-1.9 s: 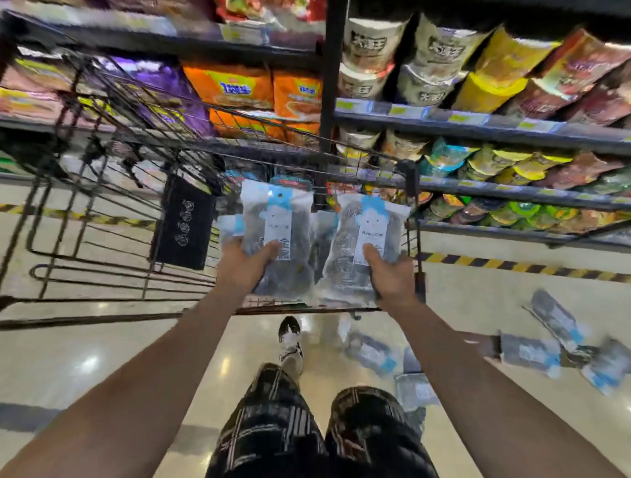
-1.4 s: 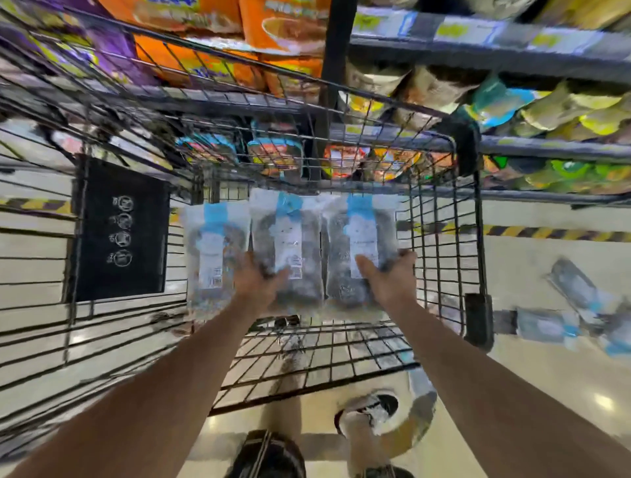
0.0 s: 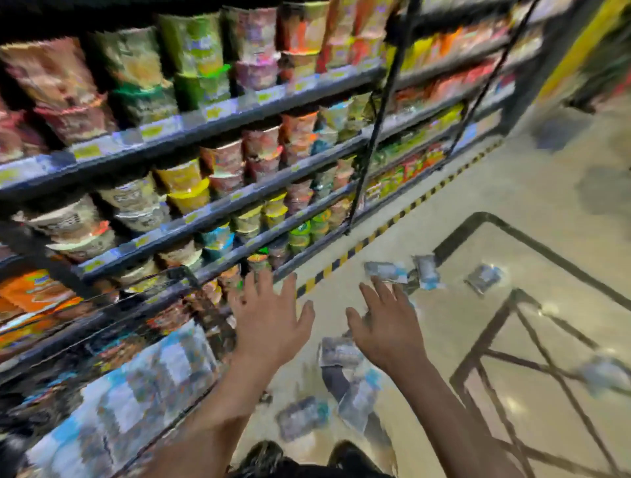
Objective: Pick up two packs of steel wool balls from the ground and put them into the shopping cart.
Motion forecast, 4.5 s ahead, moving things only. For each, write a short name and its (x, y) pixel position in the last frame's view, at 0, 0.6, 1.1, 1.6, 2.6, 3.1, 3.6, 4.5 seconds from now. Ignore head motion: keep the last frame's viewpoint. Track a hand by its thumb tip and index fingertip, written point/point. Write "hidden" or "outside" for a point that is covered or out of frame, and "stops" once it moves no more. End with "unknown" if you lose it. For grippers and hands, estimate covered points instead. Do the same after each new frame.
steel wool pack with blue and white label: (484, 278) (484, 278) (484, 278) (484, 278) (480, 278) (481, 298) (490, 307) (580, 271)
steel wool pack with blue and white label: (603, 375) (603, 375) (603, 375) (603, 375) (609, 370) (572, 364) (555, 353) outside
left hand: (308, 302)/(290, 282) outside outside outside (517, 291)/(506, 282) (515, 309)/(509, 300) (517, 306)/(508, 304) outside/(609, 254)
right hand: (349, 308)/(361, 289) outside outside outside (585, 348)/(596, 351) (562, 346)/(566, 347) (555, 341)/(561, 349) outside

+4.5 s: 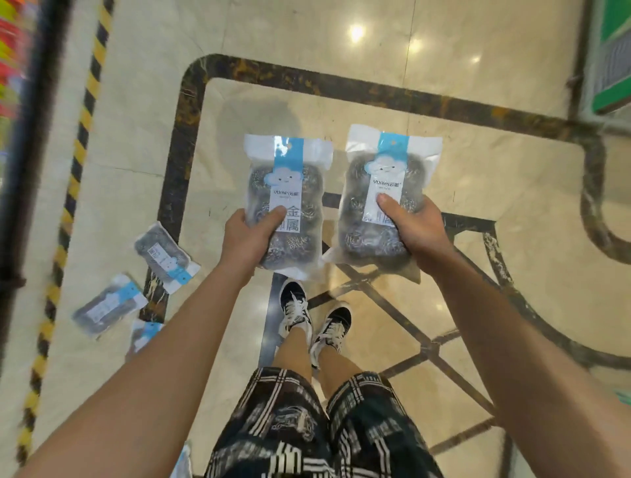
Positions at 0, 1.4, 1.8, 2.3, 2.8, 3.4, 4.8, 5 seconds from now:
steel wool pack with blue and white label: (286, 205) outside outside outside outside outside outside outside
steel wool pack with blue and white label: (384, 202) outside outside outside outside outside outside outside
left hand: (284, 208)/(268, 213) outside outside outside unknown
right hand: (379, 201)/(379, 197) outside outside outside unknown

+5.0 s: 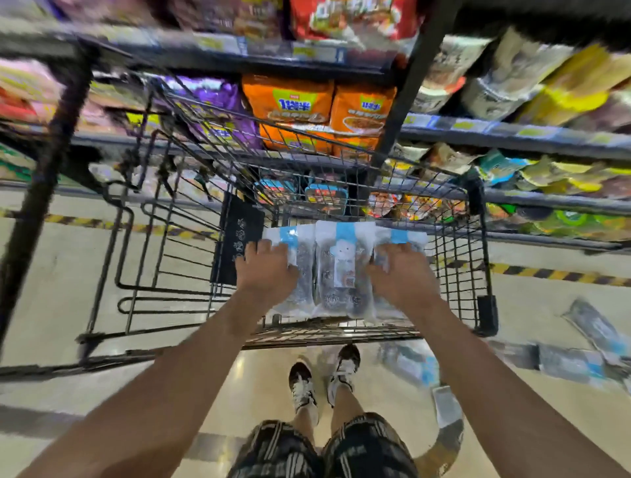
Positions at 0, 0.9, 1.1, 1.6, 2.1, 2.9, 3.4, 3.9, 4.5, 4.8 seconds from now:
steel wool pack with blue and white label: (597, 328) (597, 328) (597, 328) (597, 328) (597, 328) (597, 328) (597, 328) (587, 326) (579, 343) (574, 344)
left hand: (291, 266)/(281, 248) outside outside outside outside outside outside outside/(630, 339) (611, 352)/(607, 338) (605, 350)/(598, 337)
right hand: (370, 262)/(381, 263) outside outside outside outside outside outside outside outside outside

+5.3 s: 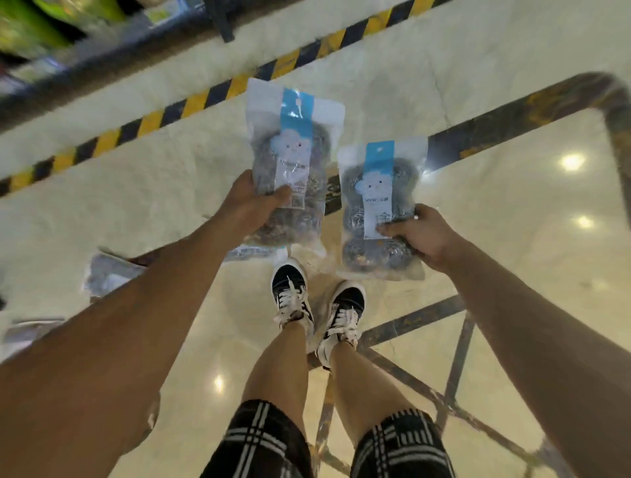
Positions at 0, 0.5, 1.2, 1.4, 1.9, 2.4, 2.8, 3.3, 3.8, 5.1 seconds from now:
steel wool pack with blue and white label: (291, 168) (133, 132) hidden hidden hidden hidden hidden hidden outside hidden
steel wool pack with blue and white label: (381, 208) (614, 154) hidden hidden hidden hidden hidden hidden outside outside

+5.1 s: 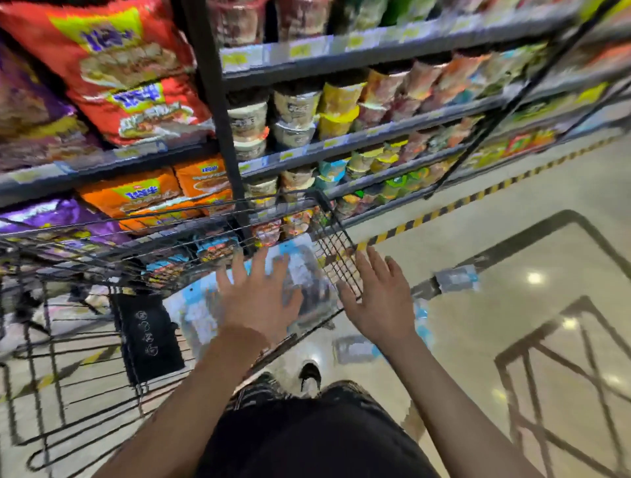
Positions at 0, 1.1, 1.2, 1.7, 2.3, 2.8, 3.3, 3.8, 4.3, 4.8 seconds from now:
steel wool pack with blue and white label: hidden hidden hidden hidden (377, 309) (377, 309) (385, 313) (383, 317) (422, 300) (478, 289)
steel wool pack with blue and white label: (456, 279) (456, 279) (456, 279) (456, 279) (456, 279) (456, 279) (458, 281) (464, 291) (467, 290) (525, 258)
left hand: (298, 283)/(284, 254) (623, 441)/outside outside (621, 328)/(607, 303) (575, 273)/(557, 258) (457, 305)/(443, 298) (435, 296)/(421, 302) (415, 309)/(399, 300) (450, 286)/(434, 294) (519, 269)/(515, 274)
right hand: (342, 280)/(359, 259) outside outside outside (611, 274)/(605, 259) (483, 295)/(480, 286) (457, 295)/(455, 290) (466, 292)/(473, 300) (474, 294)/(474, 291) (547, 256)/(538, 256)

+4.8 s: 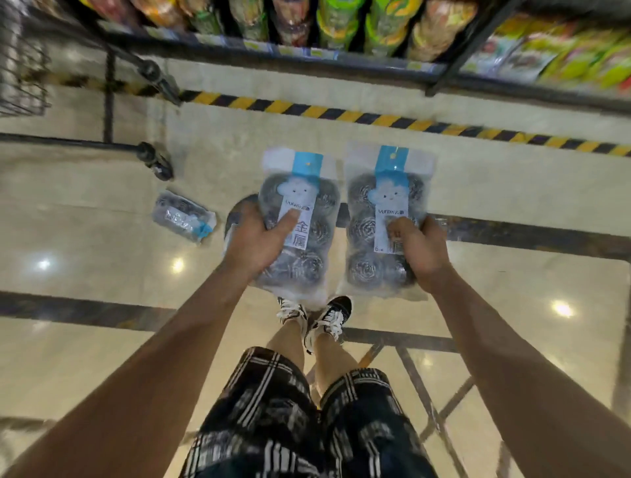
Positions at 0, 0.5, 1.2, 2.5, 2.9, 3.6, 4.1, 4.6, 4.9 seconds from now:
steel wool pack with blue and white label: (297, 224) (158, 224) outside outside outside outside outside stops
steel wool pack with blue and white label: (387, 220) (388, 197) outside outside outside outside outside stops
left hand: (296, 210)/(282, 212) outside outside outside outside outside outside outside outside
right hand: (388, 226)/(390, 222) (413, 179)/(416, 172) outside outside outside outside outside outside outside

